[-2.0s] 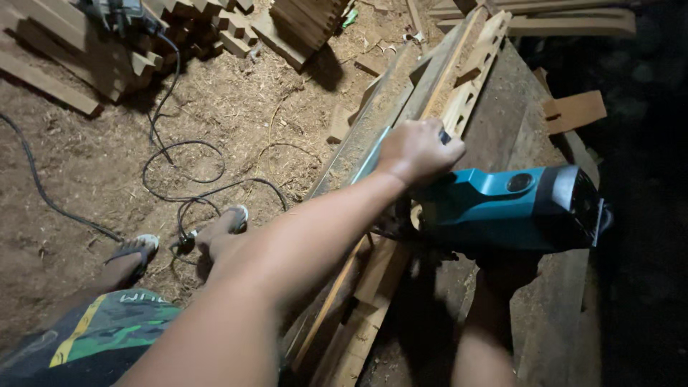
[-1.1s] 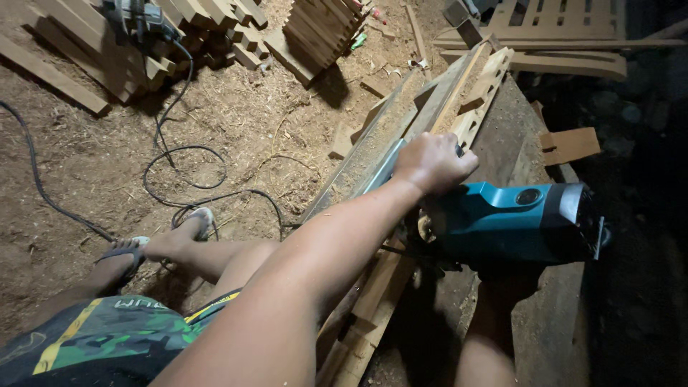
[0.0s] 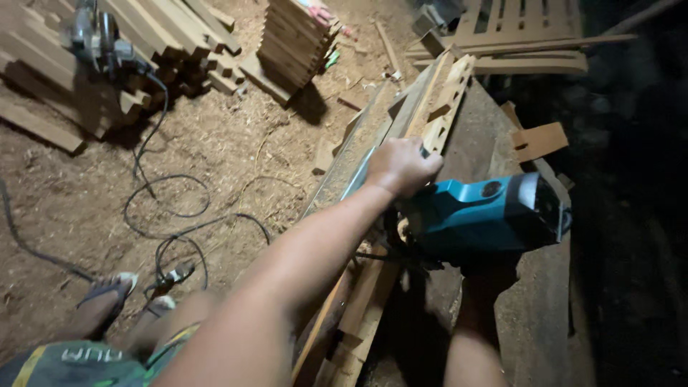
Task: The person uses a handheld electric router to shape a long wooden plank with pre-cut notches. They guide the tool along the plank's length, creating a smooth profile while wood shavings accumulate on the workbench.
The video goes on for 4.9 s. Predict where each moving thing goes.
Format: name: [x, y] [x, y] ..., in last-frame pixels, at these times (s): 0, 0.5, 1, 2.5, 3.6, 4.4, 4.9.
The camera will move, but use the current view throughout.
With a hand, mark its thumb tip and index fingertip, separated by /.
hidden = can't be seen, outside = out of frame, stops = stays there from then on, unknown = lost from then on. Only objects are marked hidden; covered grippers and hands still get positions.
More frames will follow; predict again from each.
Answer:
teal electric router: [476, 220] [452, 214] [444, 187] [470, 191] [478, 201] [475, 207] [465, 220]
left hand: [438, 153]/[420, 155] [434, 156]/[416, 155] [434, 130]/[418, 137] [450, 133]/[434, 142] [448, 135]/[434, 145] [441, 146]/[430, 158] [428, 159]/[437, 150]
right hand: [499, 252]/[508, 232] [487, 245]/[478, 237] [469, 220]/[483, 213] [513, 221]/[489, 223] [524, 221]/[511, 228] [515, 230]/[500, 234] [524, 216]/[502, 218]

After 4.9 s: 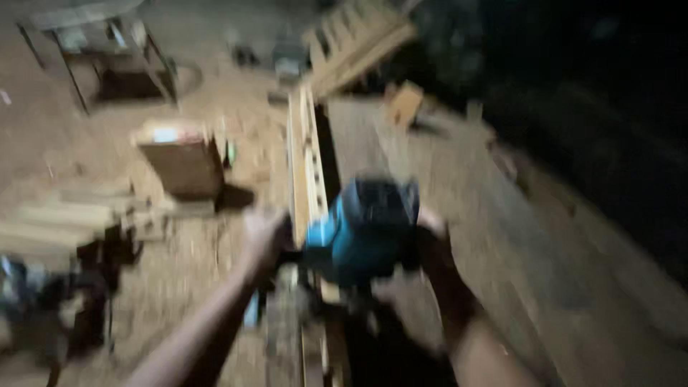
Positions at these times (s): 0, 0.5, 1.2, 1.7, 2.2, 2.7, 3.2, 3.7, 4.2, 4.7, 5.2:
teal electric router: [362, 236] [357, 230] [351, 228] [342, 237] [358, 221] [359, 226] [365, 221] [367, 214] [352, 234] [353, 232] [360, 233]
left hand: [288, 213]/[289, 202] [280, 193]/[284, 203] [275, 196]/[274, 212] [272, 212]/[277, 224] [273, 194]/[274, 209] [274, 200]/[273, 210] [274, 191]/[275, 204] [276, 199]/[276, 201] [273, 222]/[272, 219] [285, 226]/[278, 220] [281, 222]/[284, 208]
right hand: [412, 194]/[398, 208] [412, 191]/[401, 204] [406, 196]/[399, 206] [396, 204]/[394, 208] [411, 200]/[400, 203] [405, 202]/[400, 208] [423, 196]/[416, 203] [421, 204]/[412, 211] [405, 219]/[397, 223] [409, 213]/[402, 216] [412, 218]/[403, 224]

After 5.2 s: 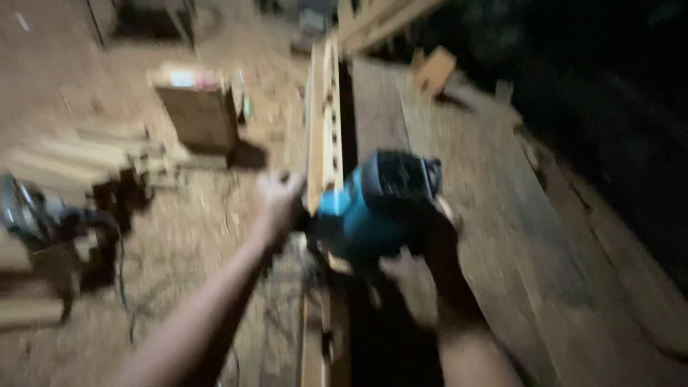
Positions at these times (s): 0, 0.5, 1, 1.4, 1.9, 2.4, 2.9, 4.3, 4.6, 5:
teal electric router: [374, 213] [365, 211] [370, 201] [375, 202] [375, 205] [373, 211] [374, 205] [399, 194] stops
left hand: [297, 192]/[301, 179] [298, 191]/[291, 192] [298, 179]/[298, 190] [299, 187]/[295, 194] [294, 186]/[290, 192] [298, 171]/[296, 184] [295, 172]/[292, 185] [305, 166]/[306, 175] stops
right hand: [428, 205]/[418, 209] [431, 220]/[416, 221] [425, 217]/[414, 213] [443, 215]/[417, 225] [433, 207]/[420, 212] [432, 197]/[421, 211] [428, 195]/[418, 206] [469, 190]/[449, 173] [470, 188]/[450, 172] [469, 191]/[448, 178]

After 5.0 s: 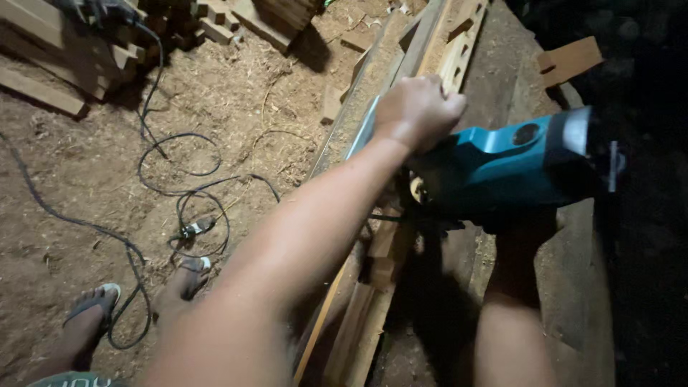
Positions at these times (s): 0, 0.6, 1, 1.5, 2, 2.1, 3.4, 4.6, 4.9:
teal electric router: [497, 170] [490, 160] [480, 165] [492, 164] [505, 164] [506, 164] [490, 155] [456, 173] [465, 166]
left hand: [453, 95]/[434, 105] [451, 86]/[425, 98] [443, 90]/[421, 102] [459, 92]/[435, 102] [461, 89]/[434, 93] [460, 86]/[434, 94] [456, 87]/[432, 98] [440, 103]/[428, 112] [448, 96]/[443, 109]
right hand: [555, 202]/[539, 180] [534, 191]/[516, 189] [535, 185]/[517, 187] [550, 191]/[534, 185] [555, 191]/[539, 187] [556, 190]/[539, 186] [543, 188]/[520, 190] [506, 188]/[495, 189] [528, 181]/[510, 184]

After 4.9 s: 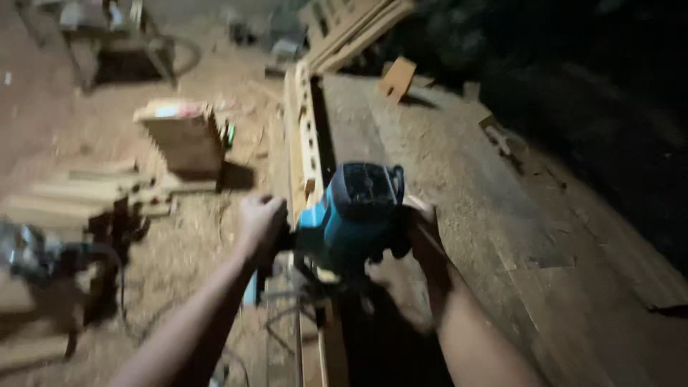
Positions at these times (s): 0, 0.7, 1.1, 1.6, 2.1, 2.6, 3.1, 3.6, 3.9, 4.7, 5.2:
teal electric router: [347, 223] [351, 220] [355, 213] [347, 229] [353, 220] [356, 222] [355, 223] [364, 214] [360, 220] [353, 222] [359, 217]
left hand: [280, 194]/[284, 205] [282, 196]/[285, 208] [281, 198]/[285, 210] [279, 207]/[284, 221] [285, 199]/[283, 211] [282, 192]/[275, 203] [283, 192]/[277, 207] [283, 184]/[278, 194] [290, 183]/[280, 200] [287, 206]/[284, 210] [284, 195]/[282, 208]
right hand: [414, 194]/[404, 204] [405, 190]/[409, 200] [403, 194]/[407, 205] [400, 198]/[404, 207] [404, 200]/[404, 209] [405, 197]/[401, 211] [407, 197]/[404, 210] [414, 200]/[410, 211] [404, 199]/[400, 209] [400, 203]/[395, 208] [424, 199]/[414, 211]

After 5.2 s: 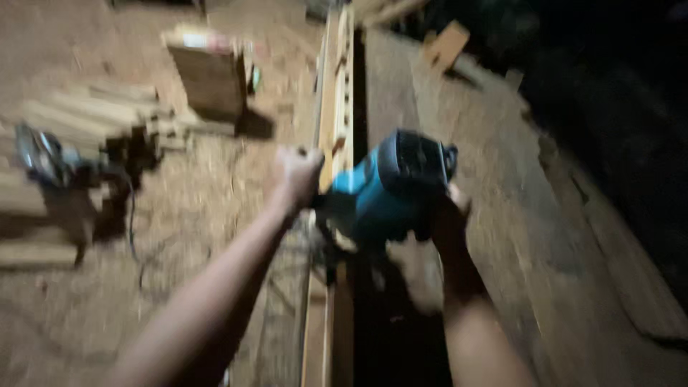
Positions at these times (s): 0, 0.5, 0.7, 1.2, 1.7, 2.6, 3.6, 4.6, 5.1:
teal electric router: [385, 193] [386, 191] [384, 194] [384, 196] [373, 216] [377, 210] [385, 195] [382, 205] [386, 200]
left hand: [315, 158]/[311, 171] [311, 172]/[311, 168] [316, 165]/[312, 178] [309, 183]/[307, 178] [319, 179]/[314, 167] [309, 180]/[307, 173] [312, 167]/[298, 167] [309, 173]/[298, 170] [310, 167]/[299, 166]
right hand: [453, 187]/[440, 197] [436, 189]/[434, 195] [435, 192]/[435, 196] [431, 191]/[437, 190] [423, 195]/[419, 193] [428, 193]/[427, 200] [447, 201]/[425, 210] [434, 211]/[417, 219] [444, 217]/[432, 210]

